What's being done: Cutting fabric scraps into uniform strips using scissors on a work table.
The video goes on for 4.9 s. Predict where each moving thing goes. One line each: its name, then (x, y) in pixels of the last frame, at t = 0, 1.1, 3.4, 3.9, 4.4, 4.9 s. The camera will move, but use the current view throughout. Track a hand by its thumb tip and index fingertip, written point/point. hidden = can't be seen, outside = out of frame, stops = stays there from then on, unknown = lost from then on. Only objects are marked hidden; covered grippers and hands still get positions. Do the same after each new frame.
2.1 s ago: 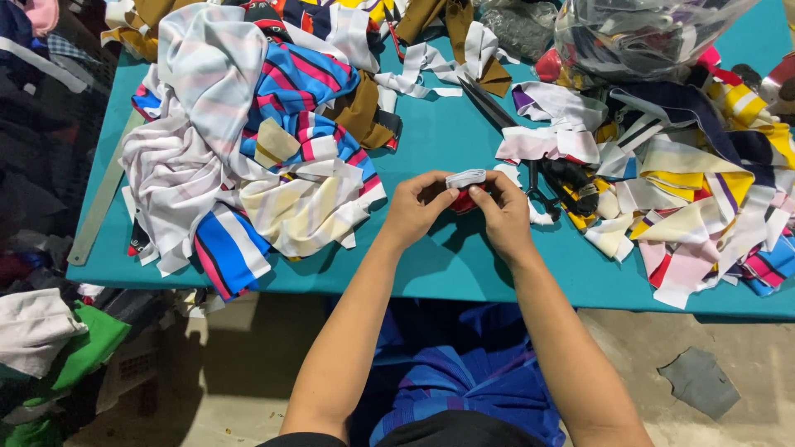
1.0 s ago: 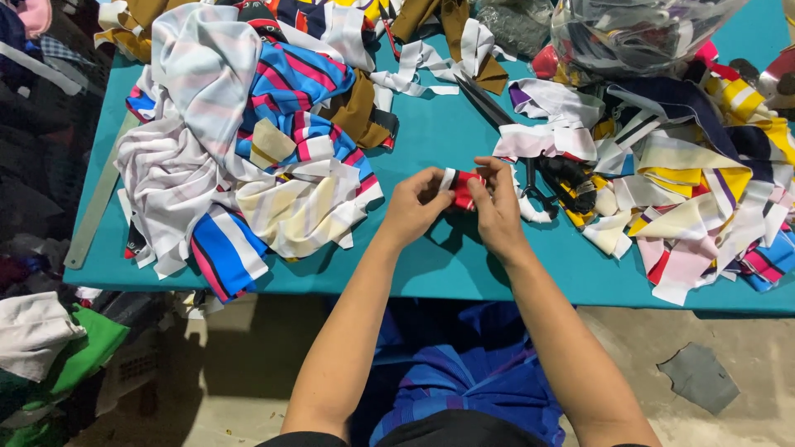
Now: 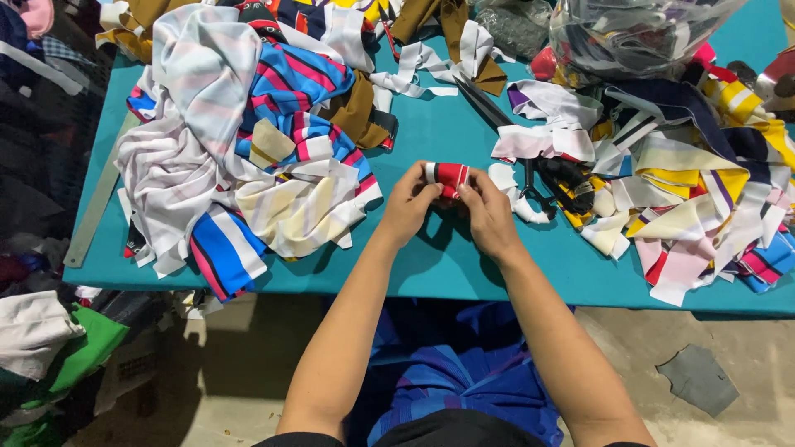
left hand: (443, 183)/(448, 179) (451, 188)/(444, 180) (449, 179)/(457, 177) (449, 180)/(458, 179) (531, 316)/(531, 312) (537, 278)/(530, 273)
right hand: (463, 183)/(454, 173) (463, 193)/(443, 177) (647, 21)/outside (559, 200)/(561, 175) (535, 235)/(570, 220) (526, 259)/(543, 225)

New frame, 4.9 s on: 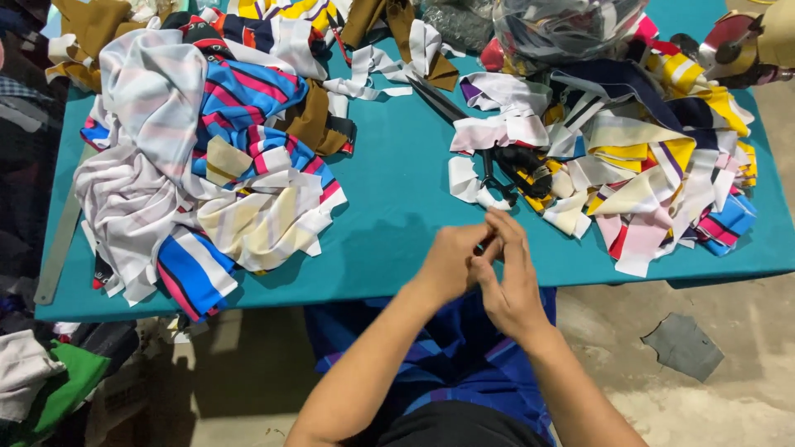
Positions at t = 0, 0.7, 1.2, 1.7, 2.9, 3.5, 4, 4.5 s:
long red, black and white fabric strip: (492, 133) (492, 133) (492, 133) (492, 133) (444, 156) (421, 176) (421, 182) (465, 221)
large black scissors: (487, 144) (487, 144) (487, 144) (491, 139) (486, 143) (500, 136) (496, 132) (468, 152)
left hand: (500, 266)/(494, 262) (486, 208)/(490, 211) (468, 190)/(477, 192) (490, 212)/(493, 198) (396, 150)/(406, 150) (376, 153)/(375, 129) (457, 214)/(482, 199) (476, 263)/(464, 187)
right hand: (480, 248)/(496, 213) (543, 226)/(548, 187) (494, 181)/(502, 149) (514, 186)/(515, 163) (517, 187)/(520, 166) (538, 184)/(540, 165) (536, 181)/(538, 164) (509, 214)/(476, 226)

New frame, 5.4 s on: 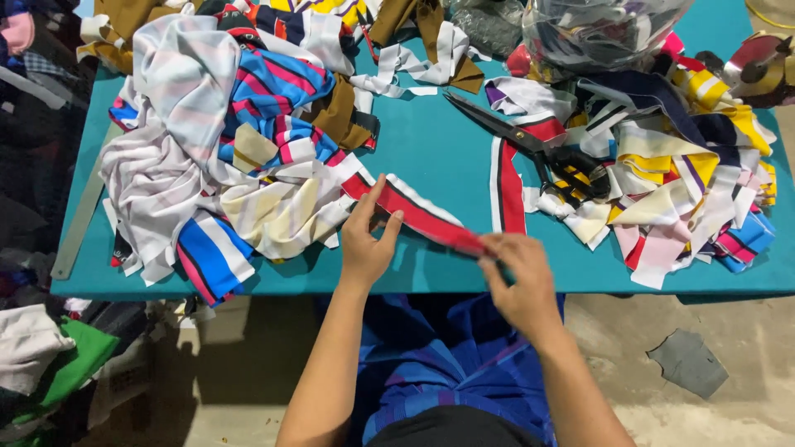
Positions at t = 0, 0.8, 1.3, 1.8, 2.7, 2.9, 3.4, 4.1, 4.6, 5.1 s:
long red, black and white fabric strip: (466, 241) (428, 255) (427, 246) (421, 227) (419, 199) (420, 198) (423, 201) (428, 157) (437, 153) (446, 153)
large black scissors: (527, 142) (527, 142) (503, 153) (550, 133) (559, 143) stops
left hand: (399, 209)/(383, 174) (436, 229)/(427, 222) (427, 230)/(421, 231) (406, 223)/(404, 226) (388, 203)/(393, 192) (388, 204)/(393, 194) (378, 189)/(378, 166) (318, 186)/(302, 170) (537, 153)/(512, 150) (493, 169)/(486, 177)
right hand: (486, 256)/(483, 239) (431, 253)/(430, 248) (515, 166)/(525, 149) (563, 156)/(577, 147) (499, 173)/(499, 159) (492, 177)/(496, 166) (510, 169)/(509, 168) (594, 171)/(599, 160) (575, 170)/(580, 170) (578, 171)/(582, 169)

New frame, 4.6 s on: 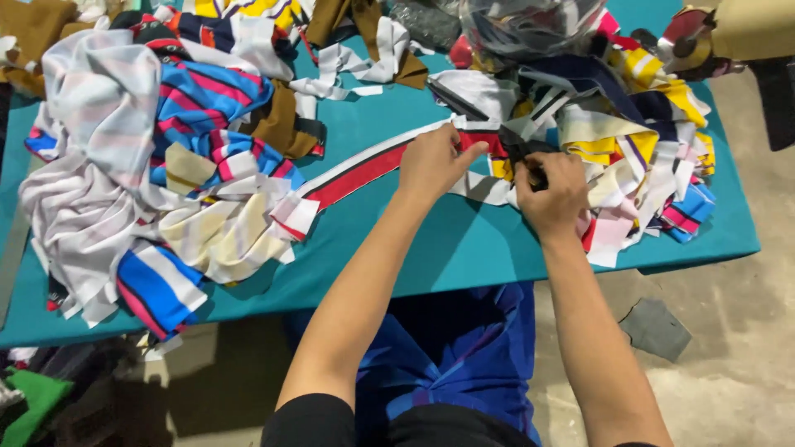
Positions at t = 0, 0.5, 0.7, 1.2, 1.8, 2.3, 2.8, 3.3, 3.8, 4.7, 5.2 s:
long red, black and white fabric strip: (385, 159) (394, 158) (382, 196) (379, 183) (407, 184) (405, 203) (417, 196) (410, 205) (422, 219) (433, 275) (428, 270)
left hand: (481, 150)/(459, 149) (442, 170)/(436, 178) (375, 186)/(380, 189) (428, 232)/(427, 235) (407, 204)/(406, 193) (391, 200)/(391, 196) (386, 196)/(400, 188) (392, 216)/(416, 199) (406, 232)/(428, 204) (430, 263)/(437, 255) (431, 267)/(432, 258)
right hand: (521, 163)/(526, 162) (525, 163)/(528, 161) (525, 163)/(528, 161) (436, 261)/(435, 212) (532, 180)/(551, 149) (431, 216)/(430, 220) (437, 221)/(436, 225) (436, 220)/(432, 223) (437, 219)/(437, 236) (436, 281)/(422, 262) (433, 276)/(418, 261)

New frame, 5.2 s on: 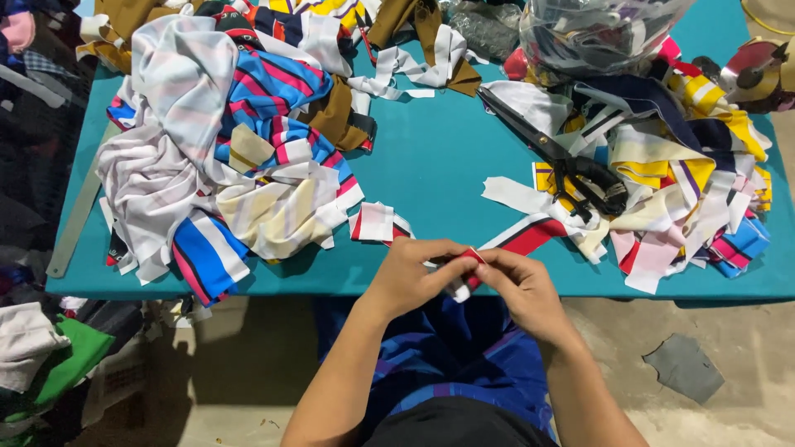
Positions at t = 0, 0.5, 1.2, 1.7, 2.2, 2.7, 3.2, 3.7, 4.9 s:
long red, black and white fabric strip: (470, 266) (462, 262) (417, 208) (420, 221) (444, 231) (426, 229) (433, 228) (469, 214) (442, 219)
left hand: (475, 262)/(477, 254) (462, 239)/(466, 237) (313, 142)/(330, 142) (324, 180)/(324, 171) (430, 240)/(436, 226) (373, 231)/(379, 225) (396, 236)/(399, 219) (398, 198)/(405, 195) (404, 177)/(417, 154)
right hand: (472, 273)/(458, 257) (460, 266)/(461, 251) (513, 252)/(519, 259) (509, 241)/(512, 246) (511, 235)/(509, 232) (485, 240)/(482, 227) (513, 232)/(505, 232) (548, 227)/(539, 225) (480, 254)/(479, 214)

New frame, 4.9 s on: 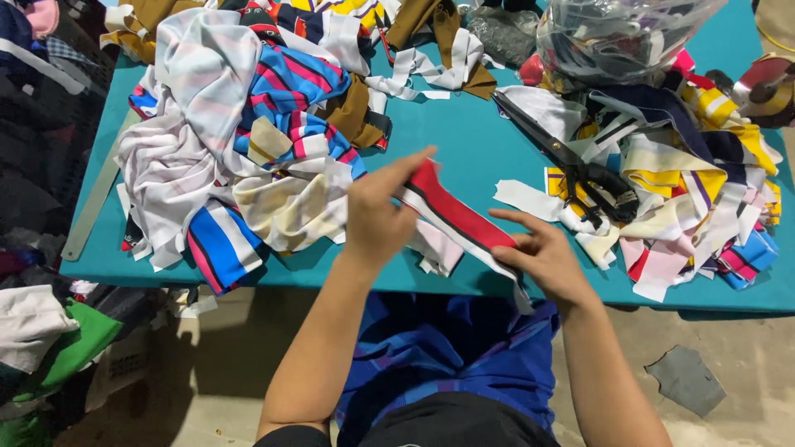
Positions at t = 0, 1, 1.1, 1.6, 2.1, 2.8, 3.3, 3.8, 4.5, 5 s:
long red, black and white fabric strip: (457, 220) (442, 208) (443, 212) (432, 221) (414, 213) (421, 238) (451, 233) (478, 231) (432, 218) (431, 214)
left hand: (424, 176)/(439, 154) (354, 164)/(356, 152) (351, 168)/(357, 156) (327, 182)/(326, 167) (313, 190)/(320, 172) (309, 251)/(327, 197) (455, 234)/(467, 209) (493, 230)/(498, 223) (436, 213)/(439, 213) (436, 213)/(440, 210)
right hand: (493, 256)/(492, 217) (526, 246)/(531, 250) (526, 251)/(530, 253) (540, 248)/(534, 249) (517, 230)/(512, 226) (509, 221)/(506, 216) (516, 223)/(513, 219) (519, 226)/(517, 221) (548, 251)/(546, 220) (540, 225)/(548, 218)

